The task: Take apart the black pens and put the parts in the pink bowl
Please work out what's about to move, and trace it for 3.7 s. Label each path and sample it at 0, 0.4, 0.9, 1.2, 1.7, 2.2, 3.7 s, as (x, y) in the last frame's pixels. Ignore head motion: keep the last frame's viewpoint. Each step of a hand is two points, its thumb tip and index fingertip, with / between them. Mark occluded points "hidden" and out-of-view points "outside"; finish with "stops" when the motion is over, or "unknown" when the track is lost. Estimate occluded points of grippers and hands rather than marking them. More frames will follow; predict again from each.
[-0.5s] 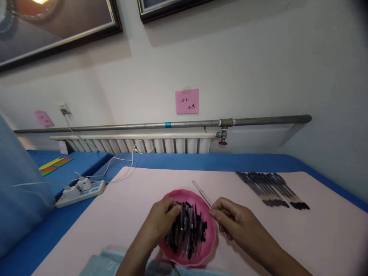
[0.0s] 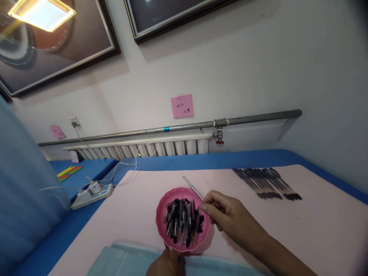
black pen with clear barrel: (197, 192) (210, 194) (233, 243) (226, 247) (222, 244) (221, 243) (185, 217)
black pen grip: hidden hidden hidden hidden hidden (237, 270) (202, 225)
right hand: (201, 203)/(209, 213) (215, 205)/(223, 219) (238, 249)/(236, 269) (231, 259)/(229, 275) (230, 265)/outside (235, 258)/(226, 270) (206, 231)/(203, 232)

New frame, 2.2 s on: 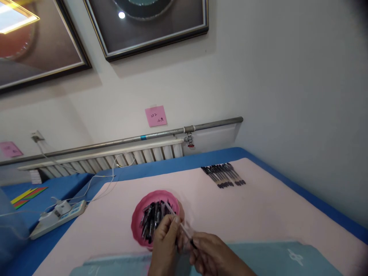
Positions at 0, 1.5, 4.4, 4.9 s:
black pen with clear barrel: (183, 227) (159, 214) hidden hidden
black pen grip: (194, 245) (172, 218) hidden hidden
left hand: (179, 215)/(182, 227) (158, 215)/(154, 219) (152, 191)/(156, 193) (151, 191)/(156, 193)
right hand: (191, 235)/(188, 248) (175, 222)/(173, 224) unknown

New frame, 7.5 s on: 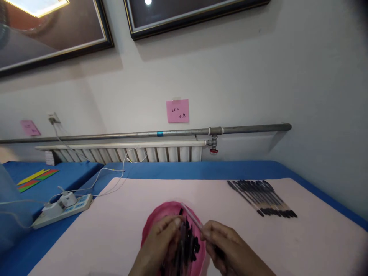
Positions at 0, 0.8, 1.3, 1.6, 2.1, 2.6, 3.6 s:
black pen with clear barrel: (197, 223) (185, 227) (186, 228) (173, 220) hidden hidden hidden
black pen with clear barrel: (246, 199) (246, 199) (246, 199) (246, 199) (244, 196) (213, 213) (193, 241)
black pen cap: hidden hidden hidden hidden hidden (195, 192) (174, 220)
left hand: (181, 217)/(185, 224) (182, 214)/(184, 224) (182, 213)/(182, 225) (173, 208)/(169, 226) (182, 232)/(175, 243) (181, 214)/(181, 224) (173, 207)/(167, 221)
right hand: (201, 227)/(206, 240) (194, 239)/(193, 245) (196, 230)/(192, 253) (199, 249)/(198, 260) (252, 207)/(245, 208) (223, 223)/(221, 225) (204, 256)/(206, 267)

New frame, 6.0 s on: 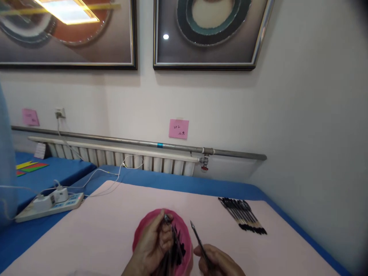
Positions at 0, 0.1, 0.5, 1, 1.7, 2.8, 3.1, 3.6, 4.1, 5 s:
black pen with clear barrel: hidden hidden (216, 244) (208, 255) (209, 256) (194, 254) (195, 257) (192, 254) (199, 261) (200, 260)
black pen cap: (167, 219) (169, 221) (174, 225) (178, 227) (154, 222) hidden hidden hidden hidden hidden
left hand: (165, 208)/(168, 218) (167, 209)/(170, 220) (173, 215)/(177, 224) (177, 220)/(177, 229) (159, 221)/(158, 226) (184, 227)/(187, 229) (182, 224)/(185, 226) (182, 223)/(185, 226) (192, 235)/(196, 241) (195, 237)/(194, 246)

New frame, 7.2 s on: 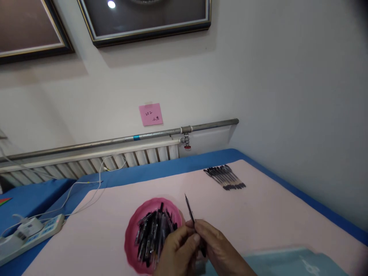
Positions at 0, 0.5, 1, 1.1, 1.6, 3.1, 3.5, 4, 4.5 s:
black pen with clear barrel: (193, 219) (180, 219) (177, 239) (182, 232) (184, 222) (175, 223) (176, 223) (176, 221) (167, 219)
thin ink refill: (189, 207) (172, 205) (135, 213) (126, 218) (151, 228) hidden hidden hidden hidden
left hand: (203, 232)/(204, 241) (179, 214)/(181, 219) (124, 202)/(125, 205) (119, 202)/(121, 206) (157, 208)/(159, 214) (172, 211)/(172, 227) (171, 212)/(174, 225) (170, 210)/(171, 222) (167, 208)/(167, 223)
right hand: (195, 220)/(186, 228) (189, 230)/(188, 251) (197, 249)/(199, 256) (199, 242)/(201, 250) (196, 231)/(199, 244) (184, 240)/(191, 248) (186, 243)/(192, 249) (186, 239)/(191, 247) (184, 237)/(192, 246)

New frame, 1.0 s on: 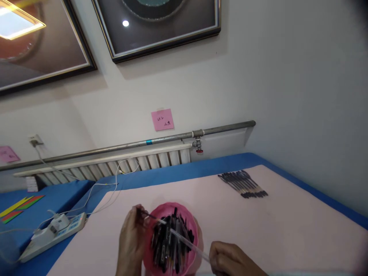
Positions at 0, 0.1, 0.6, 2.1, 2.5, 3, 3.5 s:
black pen with clear barrel: (194, 247) (198, 240) (200, 229) (191, 230) (192, 230) (191, 228) (183, 225)
thin ink refill: (151, 216) (143, 221) (167, 233) hidden hidden hidden hidden
left hand: (140, 205)/(141, 208) (136, 205)/(137, 208) (172, 213)/(174, 219) (187, 217)/(188, 234) (187, 218)/(189, 233) (185, 216)/(186, 229) (182, 213)/(183, 229)
right hand: (216, 261)/(218, 269) (218, 254)/(220, 262) (214, 241)/(218, 255) (201, 249)/(209, 258) (203, 252)/(210, 261) (203, 248)/(208, 257) (202, 246)/(210, 256)

